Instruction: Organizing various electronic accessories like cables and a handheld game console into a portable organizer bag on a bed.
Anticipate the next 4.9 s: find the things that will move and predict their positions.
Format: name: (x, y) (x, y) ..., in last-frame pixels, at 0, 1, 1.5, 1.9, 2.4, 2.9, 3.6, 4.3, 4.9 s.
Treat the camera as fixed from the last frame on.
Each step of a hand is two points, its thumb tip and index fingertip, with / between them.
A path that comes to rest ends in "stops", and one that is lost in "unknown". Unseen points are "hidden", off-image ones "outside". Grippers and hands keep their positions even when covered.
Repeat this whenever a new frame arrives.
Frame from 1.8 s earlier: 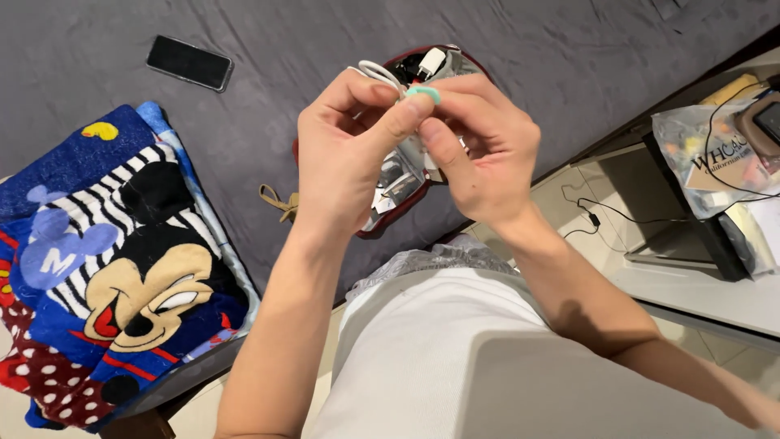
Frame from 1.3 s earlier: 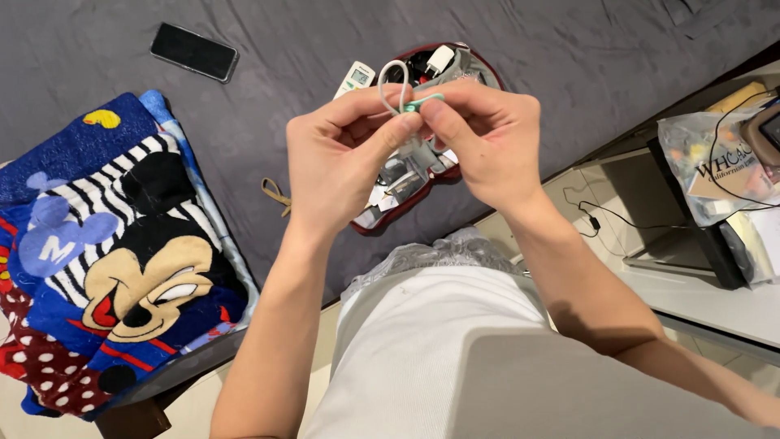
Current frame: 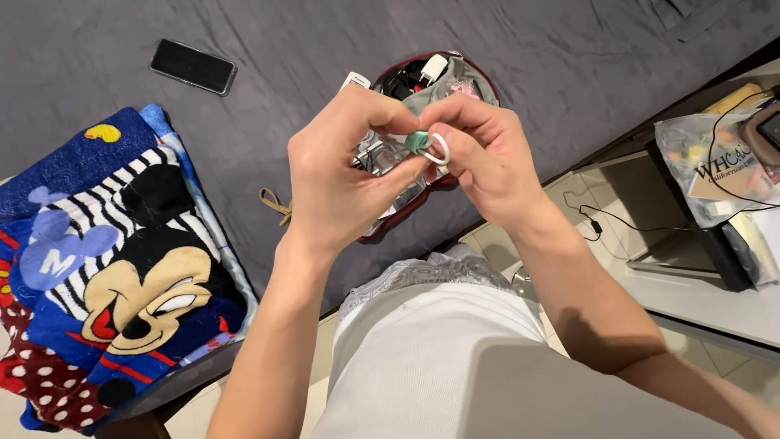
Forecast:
white cable with teal tie: (427, 145) (373, 145) (375, 137) (324, 139) (324, 106) (402, 70) (341, 138) (347, 183) (377, 186)
left hand: (424, 135)/(405, 138) (379, 152)/(368, 142) (378, 151)/(367, 142) (330, 152)/(324, 149) (332, 118)/(331, 123) (402, 83)/(399, 61) (337, 148)/(336, 139) (345, 188)/(342, 173) (375, 198)/(373, 180)
right hand: (434, 131)/(420, 131) (395, 137)/(385, 141) (398, 148)/(373, 136) (347, 147)/(345, 149) (361, 134)/(361, 130) (461, 88)/(421, 86) (346, 155)/(347, 144) (353, 190)/(350, 182) (385, 189)/(381, 191)

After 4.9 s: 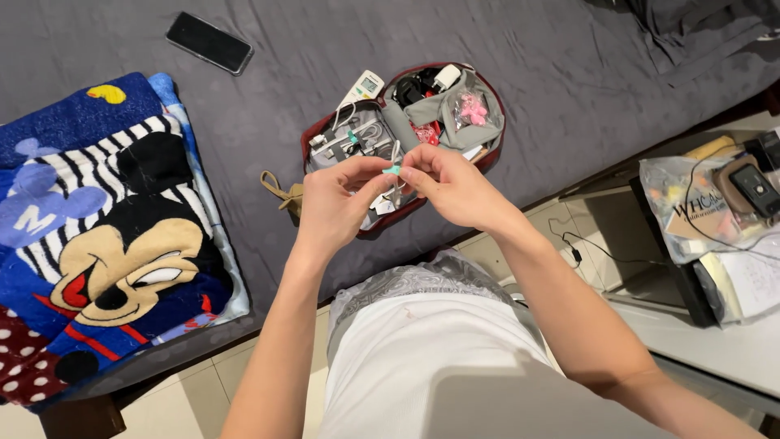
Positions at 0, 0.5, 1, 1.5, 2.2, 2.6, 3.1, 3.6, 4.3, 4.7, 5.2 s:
white cable with teal tie: (395, 168) (345, 160) (315, 131) (310, 116) (344, 122) (345, 126) (347, 132) (348, 126) (348, 125) (350, 127) (344, 130)
left hand: (393, 178)/(392, 162) (342, 169)/(334, 161) (302, 127)/(308, 110) (298, 126)/(297, 117) (330, 137)/(331, 135) (336, 143)/(336, 139) (337, 136)/(341, 135) (336, 131)/(336, 131) (349, 135)/(345, 124) (347, 133)/(352, 130) (305, 186)/(292, 148)
right hand: (402, 172)/(397, 175) (354, 195)/(364, 158) (341, 145)/(327, 130) (349, 94)/(337, 87) (353, 122)/(364, 111) (344, 116)/(363, 113) (355, 121)/(366, 127) (351, 113)/(362, 122) (351, 115)/(362, 124) (353, 115)/(363, 124) (360, 132)/(358, 126)

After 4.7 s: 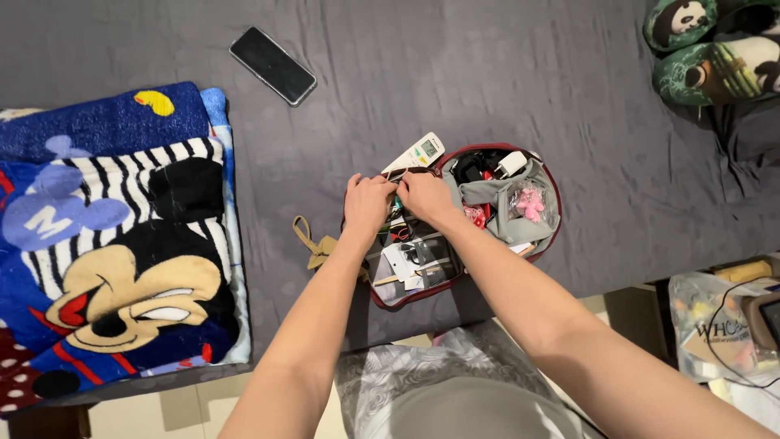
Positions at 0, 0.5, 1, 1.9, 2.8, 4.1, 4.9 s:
tan fabric pouch: (324, 254) (324, 254) (334, 271) (434, 249) (446, 253) (486, 215) (478, 225)
left hand: (389, 193)/(395, 190) (338, 268)/(334, 223) (337, 282)/(314, 244) (429, 281)/(391, 240) (454, 266)/(440, 253) (511, 214)/(463, 192) (480, 214)/(467, 201)
right hand: (402, 183)/(409, 193) (408, 214)/(408, 205) (379, 221)/(377, 209) (463, 260)/(451, 248) (480, 255)/(481, 238) (497, 234)/(502, 233) (516, 227)/(521, 221)

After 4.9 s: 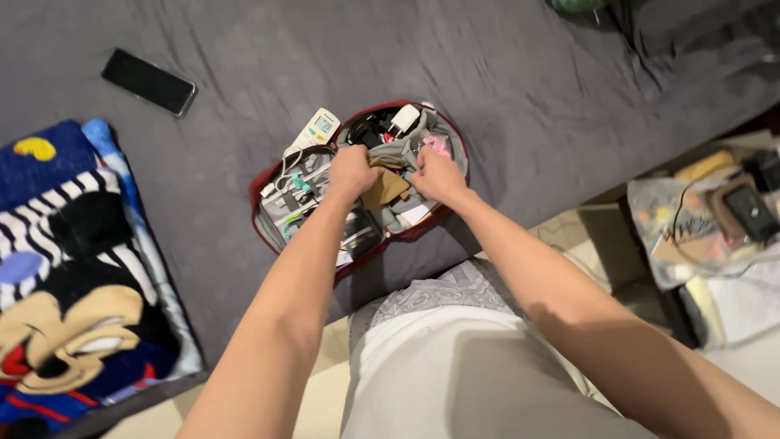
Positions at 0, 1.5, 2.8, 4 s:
tan fabric pouch: (384, 184) (400, 164) (403, 190) (403, 190)
white charger plug: (405, 118) (405, 118) (414, 122) (290, 177)
left hand: (383, 173)/(369, 163) (379, 155)/(381, 144) (414, 141)/(396, 138) (290, 188)/(286, 184)
right hand: (416, 176)/(421, 169) (446, 146)/(441, 127) (431, 169)/(442, 149) (468, 194)/(469, 158)

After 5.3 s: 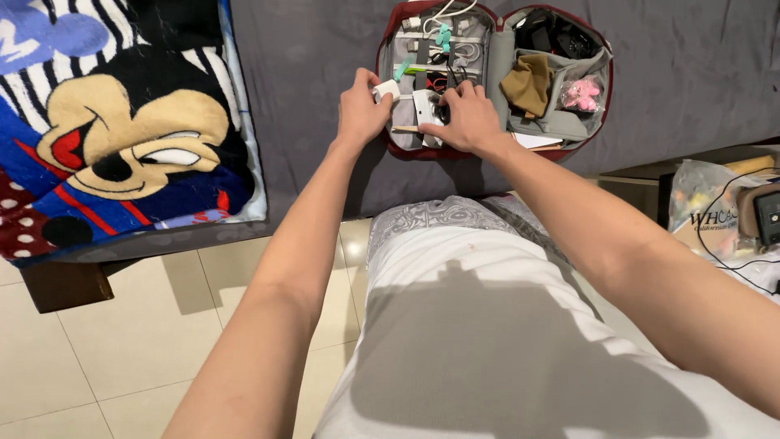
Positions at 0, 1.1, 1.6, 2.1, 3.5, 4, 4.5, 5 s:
white charger plug: (386, 91) (396, 108) (395, 109) (410, 110) hidden (407, 111) stops
teal cable tie: (401, 71) (401, 71) (401, 71) (401, 71) (403, 59) (443, 62) (484, 65) hidden
left hand: (385, 96)/(376, 90) (392, 112)/(388, 84) (390, 118)/(388, 96) (408, 123)/(407, 114) (404, 65)/(404, 54) (405, 59)/(402, 58) (493, 48)/(490, 50) (568, 75)/(529, 56)
right hand: (419, 127)/(443, 104) (432, 119)/(413, 113) (410, 112)/(418, 113) (420, 117)/(427, 110) (440, 128)/(429, 91) (495, 101)/(500, 67) (561, 53)/(589, 10) (586, 62)/(590, 32)

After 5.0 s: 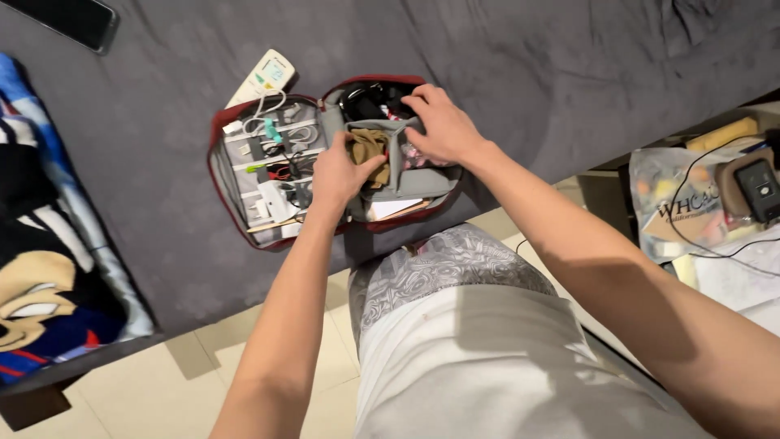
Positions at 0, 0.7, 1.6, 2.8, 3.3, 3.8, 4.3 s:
black oval gadget: hidden (400, 103) (444, 71) (459, 35) stops
black round clip-on gadget: hidden hidden (371, 93) (385, 29) (417, 16) (414, 20) (410, 22)
small white cooling fan: hidden hidden (379, 87) outside (381, 28) (370, 37) (370, 37)
left hand: (386, 156)/(351, 140) (359, 113)/(352, 96) (376, 132)/(373, 108) (407, 41)/(389, 11) (380, 40)/(369, 37) (363, 91)/(360, 82) (369, 126)/(360, 110)
right hand: (408, 134)/(406, 103) (415, 105)/(404, 88) (447, 56)/(446, 60) (405, 41)/(404, 26) (428, 22)/(433, 25) (426, 34)/(436, 21) (395, 106)/(382, 97)

